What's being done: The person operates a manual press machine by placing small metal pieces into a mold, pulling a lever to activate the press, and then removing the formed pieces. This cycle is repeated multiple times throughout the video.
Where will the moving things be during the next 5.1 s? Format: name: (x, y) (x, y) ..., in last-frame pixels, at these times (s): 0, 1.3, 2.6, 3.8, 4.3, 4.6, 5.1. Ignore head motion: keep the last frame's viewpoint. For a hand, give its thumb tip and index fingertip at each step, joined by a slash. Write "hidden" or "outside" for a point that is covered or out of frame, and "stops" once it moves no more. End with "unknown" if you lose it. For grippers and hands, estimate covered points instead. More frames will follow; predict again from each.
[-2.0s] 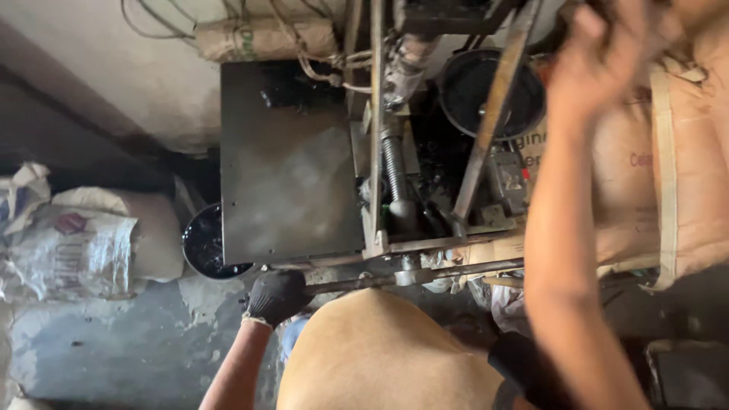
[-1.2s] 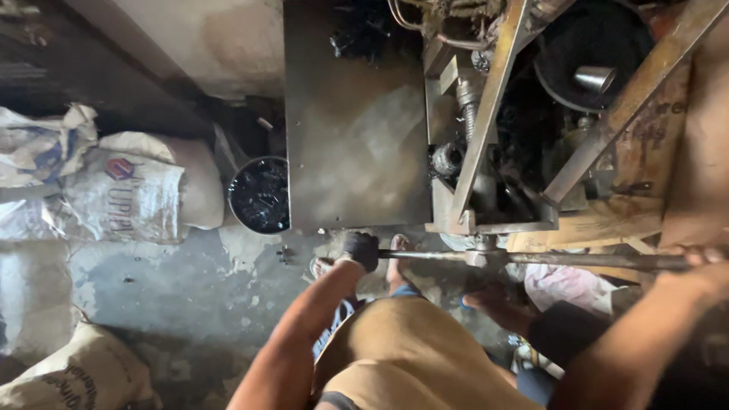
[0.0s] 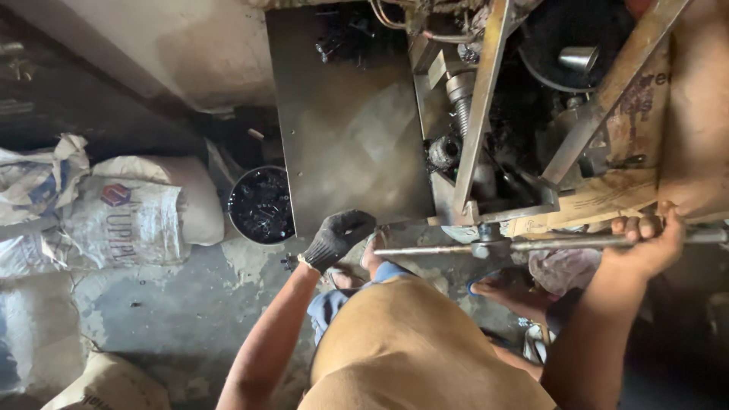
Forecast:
long steel crank bar: (535, 244) (551, 253) stops
metal mold half with guide pins: hidden (398, 83) (378, 168) (323, 196) stops
square six-cavity mold plate: hidden (418, 76) (392, 170) (353, 175) stops
black molded plastic cluster: hidden hidden hidden (363, 170) (360, 156) (363, 49) hidden
left hand: (368, 233)/(371, 224) (393, 98)/(381, 69) (398, 193)/(394, 134) (339, 224)/(305, 165) (339, 231)/(322, 182) (336, 231)/(321, 181) (338, 225)/(307, 177)
right hand: (675, 214)/(659, 216) (501, 67)/(492, 66) (498, 170)/(500, 167) (336, 191)/(340, 187) (384, 157)/(378, 156) (387, 90)/(385, 87) (393, 185)/(356, 153)

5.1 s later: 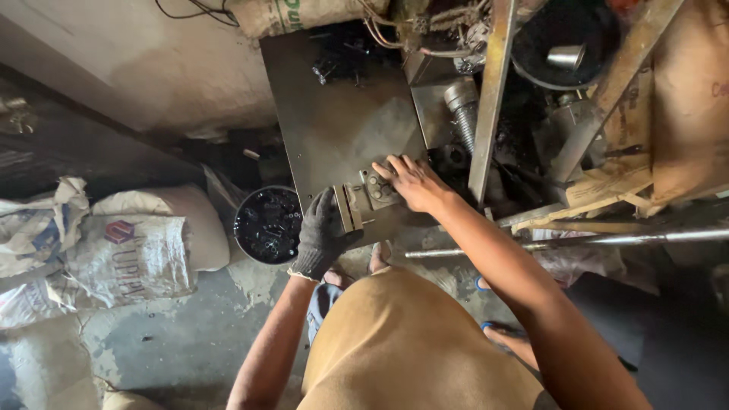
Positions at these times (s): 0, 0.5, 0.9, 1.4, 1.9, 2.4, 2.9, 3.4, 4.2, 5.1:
long steel crank bar: (567, 243) (567, 243) (567, 243) (567, 243) (567, 243) (567, 243) (567, 243) (535, 239) (559, 227) (518, 240)
metal mold half with guide pins: (350, 206) (355, 205) (368, 200) (420, 105) (421, 87) (438, 82) hidden hidden hidden hidden
square six-cavity mold plate: (383, 187) (391, 204) (388, 197) (444, 100) (446, 76) (463, 68) hidden hidden hidden hidden
left hand: (361, 234)/(328, 189) (364, 232)/(340, 182) (387, 218)/(355, 194) (431, 123)/(408, 105) (434, 101)/(413, 64) (442, 93)/(431, 93) (416, 121)/(412, 106) (333, 200)/(327, 189) (401, 249)/(404, 236) (409, 277)/(391, 279)
right hand: (410, 191)/(374, 162) (385, 230)/(363, 181) (410, 220)/(414, 182) (520, 177)/(529, 164) (516, 177)/(519, 173) (517, 179)/(521, 176) (545, 187)/(548, 175) (571, 242)/(583, 225) (634, 232)/(625, 235) (638, 199)/(635, 190)

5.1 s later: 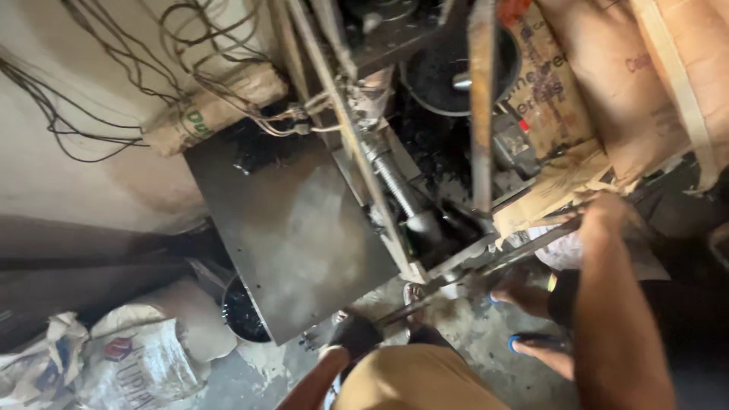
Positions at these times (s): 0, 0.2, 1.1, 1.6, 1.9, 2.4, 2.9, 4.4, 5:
long steel crank bar: (484, 271) (462, 279) (467, 269) (456, 267) (458, 267) (466, 274) (472, 277) (476, 278) (486, 282)
red-tipped switch lever: (519, 120) (519, 120) (519, 120) (517, 118) (501, 108) (503, 117) (507, 118) (517, 118) (540, 110)
left hand: (386, 336)/(371, 340) (363, 353)/(352, 359) (390, 321)/(387, 318) (388, 323)/(384, 319) (393, 326)/(388, 322) (406, 324)/(393, 331) (412, 324)/(400, 333) stops
right hand: (596, 197)/(591, 189) (565, 201)/(554, 197) (576, 177)/(575, 170) (513, 137)/(509, 126) (503, 119)/(500, 114) (510, 123)/(506, 117) (513, 124)/(509, 118) (523, 122)/(516, 116) (550, 113)/(537, 104)

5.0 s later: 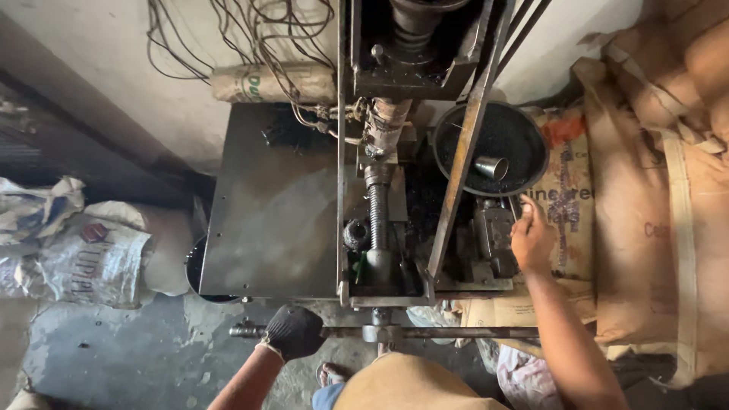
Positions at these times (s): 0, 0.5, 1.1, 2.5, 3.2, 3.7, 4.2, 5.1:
long steel crank bar: (410, 333) (407, 308) (408, 307) (416, 337) (418, 335) (419, 331) (426, 324) (433, 329)
left hand: (326, 330)/(313, 334) (330, 318)/(318, 318) (329, 310)/(320, 309) (289, 320)/(278, 317) (291, 318)/(280, 317) (296, 319)/(286, 317) (292, 321)/(283, 316) (299, 327)/(293, 326)
right hand: (526, 206)/(521, 196) (512, 235)/(523, 231) (522, 248)/(522, 239) (413, 175)/(408, 166) (414, 176)/(416, 173) (409, 174)/(411, 167) (570, 143)/(575, 137) (624, 303)/(594, 311)

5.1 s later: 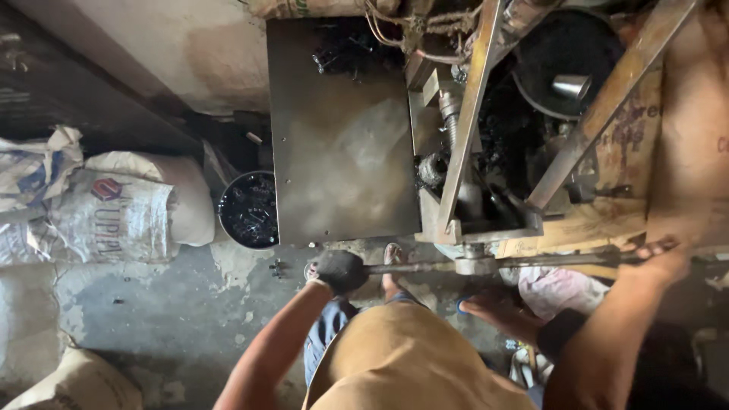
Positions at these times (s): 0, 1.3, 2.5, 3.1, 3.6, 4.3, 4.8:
long steel crank bar: (490, 264) (513, 267) (521, 276) stops
metal mold half with guide pins: hidden hidden (387, 94) (320, 175) (329, 174) (367, 164) (366, 164)
square six-cavity mold plate: hidden hidden (394, 97) (330, 173) (337, 181) (374, 175) (373, 173)
left hand: (363, 275)/(355, 274) (345, 235)/(349, 227) (377, 92)/(383, 75) (323, 190)/(307, 163) (347, 194)/(317, 137) (378, 192)/(394, 142) (374, 194)/(387, 148)
right hand: (703, 237)/(671, 246) (695, 250)/(695, 242) (510, 81)/(505, 77) (374, 188)/(375, 179) (481, 189)/(480, 181) (480, 179)/(483, 172) (475, 180)/(479, 175)

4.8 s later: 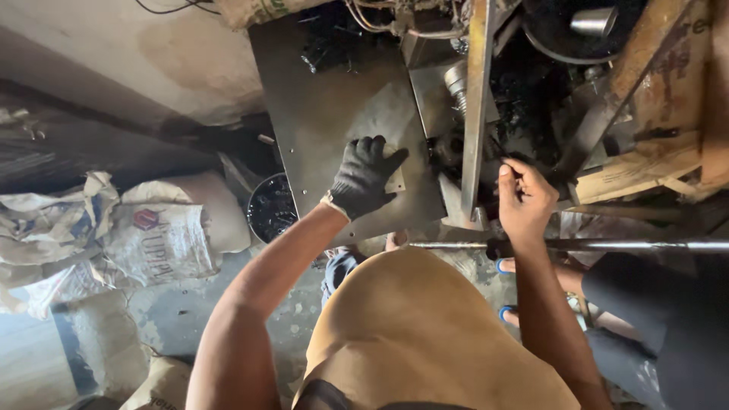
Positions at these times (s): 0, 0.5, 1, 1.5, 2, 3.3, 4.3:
metal mold half with guide pins: (383, 167) (324, 214) (304, 235) (313, 239) (313, 238) (328, 213) (334, 203)
square six-cavity mold plate: (392, 174) (369, 173) stops
left hand: (397, 196)/(403, 147) (342, 234)/(315, 183) (315, 247)/(302, 215) (316, 256)/(316, 239) (318, 261)/(318, 242) (347, 235)/(308, 183) (351, 230)/(307, 183)
right hand: (502, 167)/(506, 159) (437, 206)/(436, 199) (336, 183)/(331, 178) (315, 202)/(315, 204) (317, 202)/(320, 202) (498, 140)/(487, 145) (395, 169)/(401, 151)

